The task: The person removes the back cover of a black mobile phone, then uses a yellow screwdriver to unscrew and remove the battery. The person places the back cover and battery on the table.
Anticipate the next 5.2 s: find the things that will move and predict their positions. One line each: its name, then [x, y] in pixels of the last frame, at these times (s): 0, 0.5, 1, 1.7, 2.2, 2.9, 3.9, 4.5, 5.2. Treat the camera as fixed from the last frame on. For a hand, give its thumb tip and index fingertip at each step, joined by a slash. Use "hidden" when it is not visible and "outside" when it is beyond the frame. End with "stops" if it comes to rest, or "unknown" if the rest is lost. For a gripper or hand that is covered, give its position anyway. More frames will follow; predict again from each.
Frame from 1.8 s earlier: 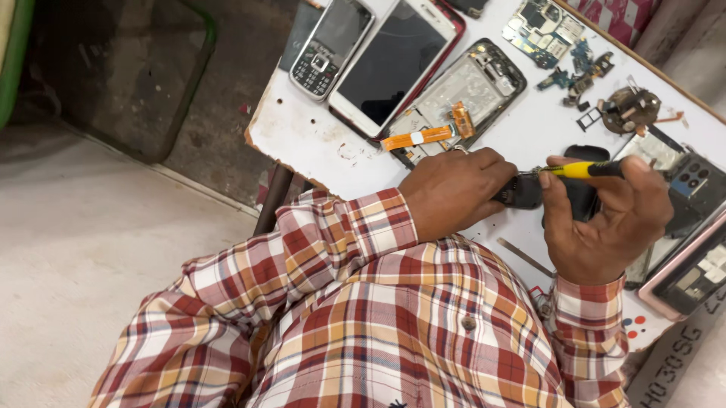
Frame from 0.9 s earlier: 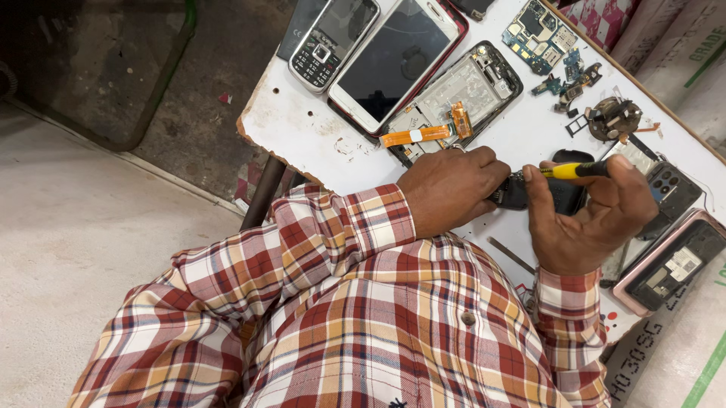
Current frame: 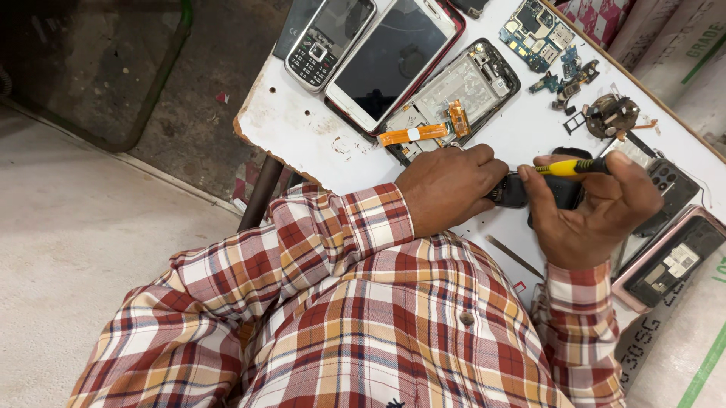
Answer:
yellow and black screwdriver: [564, 168] [571, 168] [610, 161] [662, 153] [663, 158] [673, 158] [675, 146] [666, 161] [675, 165]
left hand: [489, 208]/[491, 182] [489, 206]/[492, 180] [491, 206]/[497, 173] [497, 205]/[511, 163] [496, 205]/[509, 161] [498, 205]/[513, 162] [501, 204]/[515, 159] [502, 204]/[514, 161] [502, 204]/[501, 164]
right hand: [530, 169]/[614, 157] [537, 177]/[620, 166] [542, 169]/[634, 153] [542, 166]/[632, 143] [546, 169]/[642, 147] [554, 176]/[641, 147] [547, 169]/[640, 126] [546, 172]/[625, 142] [538, 165]/[633, 148]

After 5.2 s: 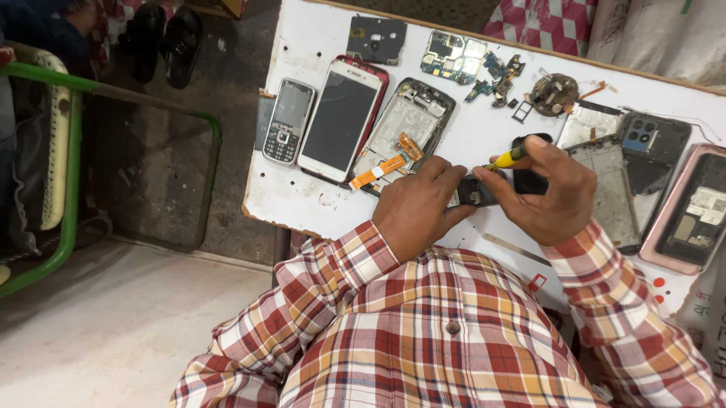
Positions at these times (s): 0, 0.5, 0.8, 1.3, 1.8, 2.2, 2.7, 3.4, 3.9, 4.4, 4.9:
black keypad phone: [461, 192] [465, 197] [464, 180] [442, 173] [404, 173] [419, 179] [439, 183] [437, 191] [443, 191] stops
yellow and black screwdriver: [506, 160] [635, 151] [582, 166] [466, 174] [457, 174] stops
black phone back cover: [531, 175] [531, 175] [531, 175] [531, 175] [531, 175] [538, 175] [509, 213] [499, 203] [506, 194] [466, 191] [453, 189]
left hand: [469, 212]/[458, 176] [473, 211]/[461, 186] [464, 185]/[454, 166] [450, 181]/[430, 170] [408, 165]/[397, 156] [418, 152]/[433, 127] [445, 159]/[448, 132] [425, 154]/[461, 143] [428, 156]/[466, 145] [439, 156]/[469, 138] [421, 148]/[466, 131]
right hand: [479, 170]/[533, 137] [572, 176]/[707, 139] [539, 194]/[638, 136] [472, 192]/[474, 158] [538, 200]/[569, 184] [526, 207]/[541, 210] [546, 221]/[555, 221] [490, 213]/[520, 168] [511, 204]/[528, 169] [459, 210]/[474, 179] [444, 245]/[463, 197]

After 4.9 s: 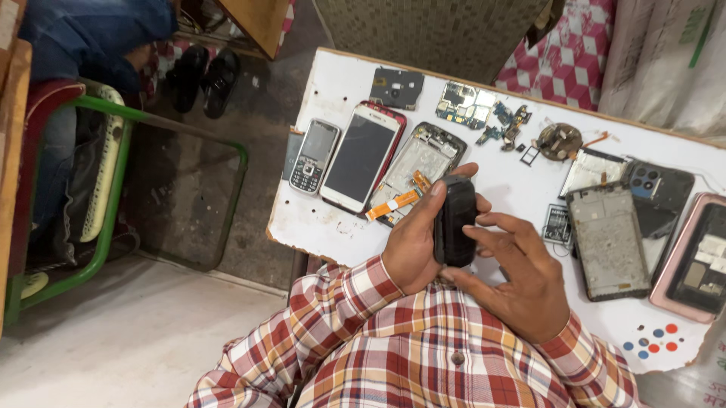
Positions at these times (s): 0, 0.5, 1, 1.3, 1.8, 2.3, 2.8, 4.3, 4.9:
black keypad phone: [453, 220] [454, 222] [460, 232] [459, 227] [454, 238] [467, 235] [451, 235] [478, 250] [495, 240]
black phone back cover: [459, 222] [463, 224] [467, 259] [460, 260] [498, 253] [463, 241] [446, 237] [472, 255] [485, 241]
left hand: [432, 183]/[473, 170] [438, 188]/[477, 169] [454, 193]/[496, 191] [460, 198]/[498, 201] [435, 189]/[489, 195] [479, 232]/[488, 191] [470, 227]/[473, 198] [467, 270]/[480, 253] [461, 268]/[459, 249]
right hand: [450, 274]/[469, 229] [456, 266]/[477, 214] [506, 249]/[482, 223] [488, 244]/[483, 218] [519, 275]/[519, 249] [487, 253]/[499, 225] [454, 292]/[466, 261] [499, 250]/[497, 234] [543, 232]/[523, 218]

